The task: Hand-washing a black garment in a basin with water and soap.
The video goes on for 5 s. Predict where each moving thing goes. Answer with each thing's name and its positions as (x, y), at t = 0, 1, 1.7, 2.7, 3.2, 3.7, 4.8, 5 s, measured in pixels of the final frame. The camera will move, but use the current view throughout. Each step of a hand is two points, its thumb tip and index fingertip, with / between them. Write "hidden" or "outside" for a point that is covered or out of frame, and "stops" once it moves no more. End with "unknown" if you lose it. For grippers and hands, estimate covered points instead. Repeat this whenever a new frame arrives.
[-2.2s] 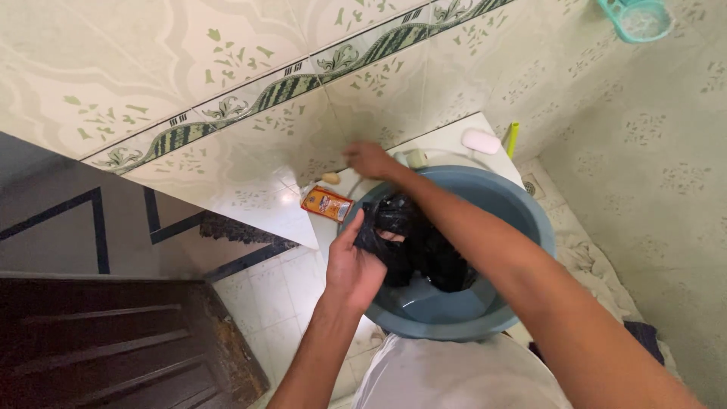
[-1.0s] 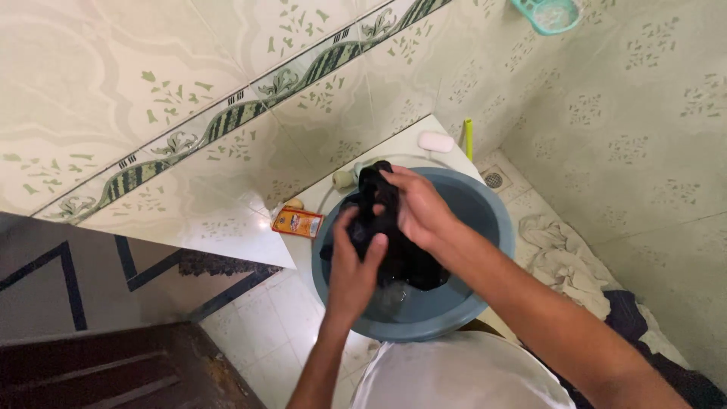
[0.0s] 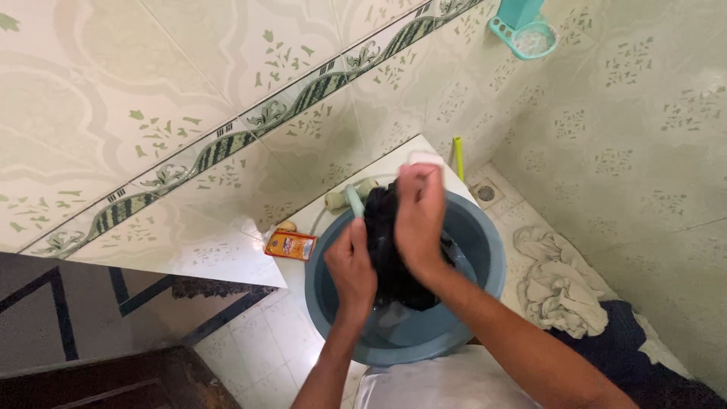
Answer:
black garment: (390, 250) (408, 248) (405, 237) (401, 269) (426, 248) (417, 260) stops
left hand: (358, 222)/(362, 236) (369, 192)/(393, 196) (374, 178)/(358, 206) (350, 187)/(376, 189) (370, 191)/(393, 191) (367, 197)/(383, 194) (355, 195)/(375, 193) (361, 196)/(382, 196)
right hand: (410, 169)/(408, 177) (395, 150)/(396, 153) (440, 150)/(429, 170) (415, 164)/(413, 187) (392, 141)/(396, 170) (375, 177)/(376, 173) (382, 161)/(382, 180) (378, 161)/(377, 176)

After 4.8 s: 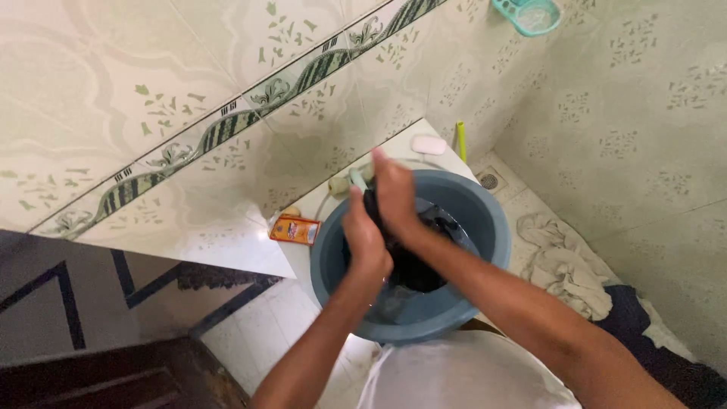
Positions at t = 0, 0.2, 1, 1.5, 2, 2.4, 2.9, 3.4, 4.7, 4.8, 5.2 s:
black garment: (411, 256) (414, 255) (393, 242) (387, 246) (384, 247) (413, 256) (415, 256) (425, 241) (399, 255) (416, 256) (424, 244)
left hand: (350, 190)/(370, 187) (356, 190)/(377, 191) (365, 209)/(364, 201) (330, 187)/(352, 190) (304, 184)/(321, 215) (344, 201)/(362, 197) (360, 205)/(378, 204) (363, 190)/(381, 192) (344, 190)/(361, 190) (369, 198)/(385, 197) (364, 199)/(373, 213)
right hand: (377, 154)/(377, 173) (372, 154)/(371, 170) (391, 128)/(385, 166) (367, 181)/(363, 187) (359, 172)/(362, 195) (337, 205)/(336, 194) (363, 192)/(364, 184) (368, 168)/(371, 176) (394, 178)/(390, 208) (372, 184)/(385, 211) (375, 194)/(383, 200)

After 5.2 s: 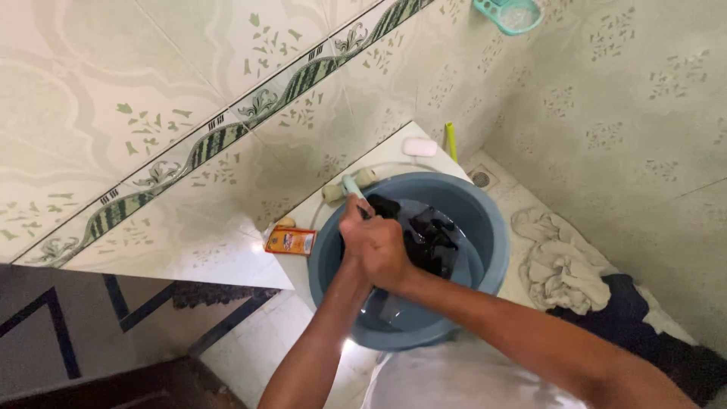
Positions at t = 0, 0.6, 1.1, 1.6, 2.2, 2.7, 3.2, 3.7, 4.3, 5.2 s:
black garment: (420, 241) (406, 249) (400, 232) (416, 241) (423, 244) (418, 237) (430, 241) (415, 252) (417, 235) (397, 248)
left hand: (358, 200)/(368, 213) (362, 202)/(384, 207) (321, 184)/(355, 189) (333, 205)/(347, 200) (358, 195)/(380, 196) (349, 193)/(369, 185) (337, 175)/(360, 194) (368, 185)/(373, 185) (357, 192)/(382, 191) (352, 197)/(357, 188)
right hand: (369, 194)/(377, 199) (377, 178)/(384, 193) (397, 103)/(404, 144) (359, 172)/(368, 194) (366, 174)/(371, 192) (353, 189)/(360, 216) (365, 181)/(371, 184) (378, 147)/(382, 177) (373, 151)/(374, 180) (361, 156)/(351, 171)

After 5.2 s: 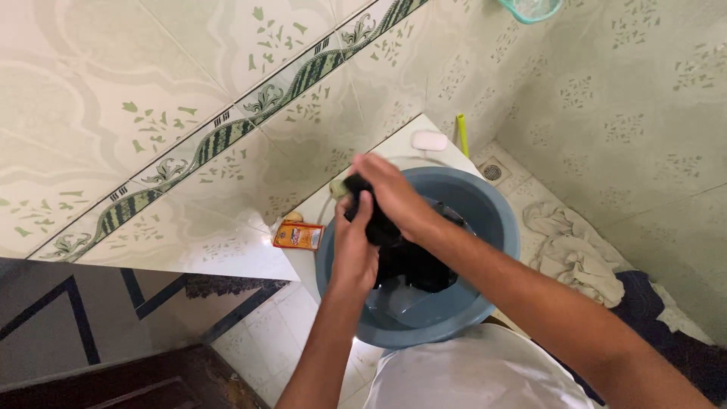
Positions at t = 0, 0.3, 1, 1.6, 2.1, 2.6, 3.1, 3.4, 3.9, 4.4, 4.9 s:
black garment: (403, 248) (377, 239) (424, 239) (420, 242) (418, 243) (394, 246) (383, 239) (420, 233) (429, 239) (412, 248) (409, 246)
left hand: (359, 196)/(363, 187) (307, 181)/(325, 185) (346, 194)/(367, 195) (353, 202)/(371, 200) (357, 198)/(367, 201) (333, 209)/(353, 208) (266, 202)/(290, 198) (332, 211)/(361, 209) (352, 201)/(362, 201) (343, 199)/(362, 195) (358, 199)/(377, 193)
right hand: (368, 154)/(358, 169) (375, 194)/(360, 214) (342, 206)/(344, 208) (348, 180)/(348, 181) (355, 192)/(356, 209) (352, 159)/(366, 186) (376, 188)/(377, 214) (344, 223)/(360, 233) (355, 205)/(358, 209) (348, 204)/(345, 199) (353, 170)/(362, 174)

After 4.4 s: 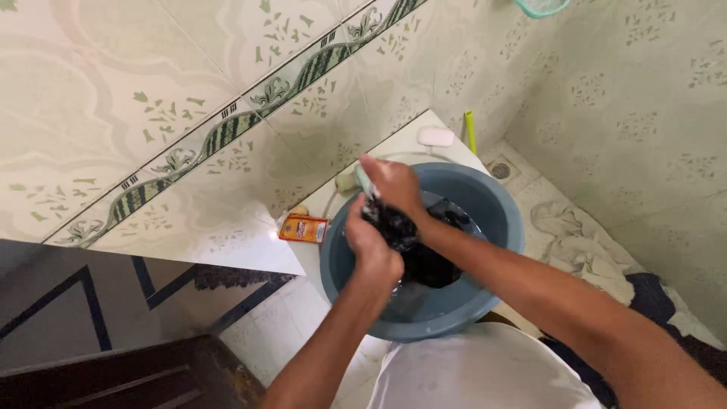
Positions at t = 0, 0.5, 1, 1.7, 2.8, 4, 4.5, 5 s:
black garment: (416, 244) (413, 241) (381, 239) (415, 239) (428, 227) (429, 229) (411, 248) (397, 241)
left hand: (347, 194)/(366, 191) (362, 194)/(381, 188) (298, 193)/(305, 197) (356, 197)/(367, 186) (349, 183)/(366, 184) (363, 190)/(369, 193) (335, 215)/(348, 225) (265, 193)/(275, 207)
right hand: (352, 199)/(349, 195) (357, 165)/(366, 170) (375, 190)/(371, 215) (341, 202)/(347, 217) (353, 186)/(355, 189) (356, 191)/(360, 185) (366, 163)/(377, 183) (373, 203)/(381, 230)

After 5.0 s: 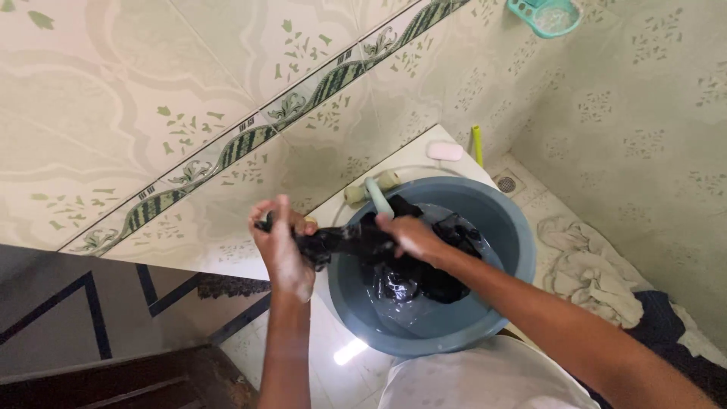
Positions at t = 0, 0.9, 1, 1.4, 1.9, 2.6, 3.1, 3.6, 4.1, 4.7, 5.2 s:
black garment: (403, 252) (427, 255) (425, 262) (431, 257) (400, 244) (403, 246) (439, 249) (443, 250) (437, 250) (388, 250) (430, 248)
left hand: (276, 202)/(284, 216) (357, 227)/(366, 247) (342, 233)/(361, 247) (357, 229)/(366, 222) (334, 200)/(338, 194) (343, 211)/(363, 221) (347, 231)/(362, 240) (364, 216)/(381, 226) (376, 219)/(394, 228) (301, 208)/(304, 217) (353, 227)/(360, 241)
right hand: (380, 214)/(387, 241) (341, 252)/(340, 250) (345, 248)/(344, 247) (359, 235)/(361, 238) (408, 168)/(409, 198) (398, 151)/(410, 187) (343, 248)/(355, 260) (375, 189)/(381, 213) (371, 196)/(376, 196) (381, 205)/(364, 234) (359, 210)/(367, 231)

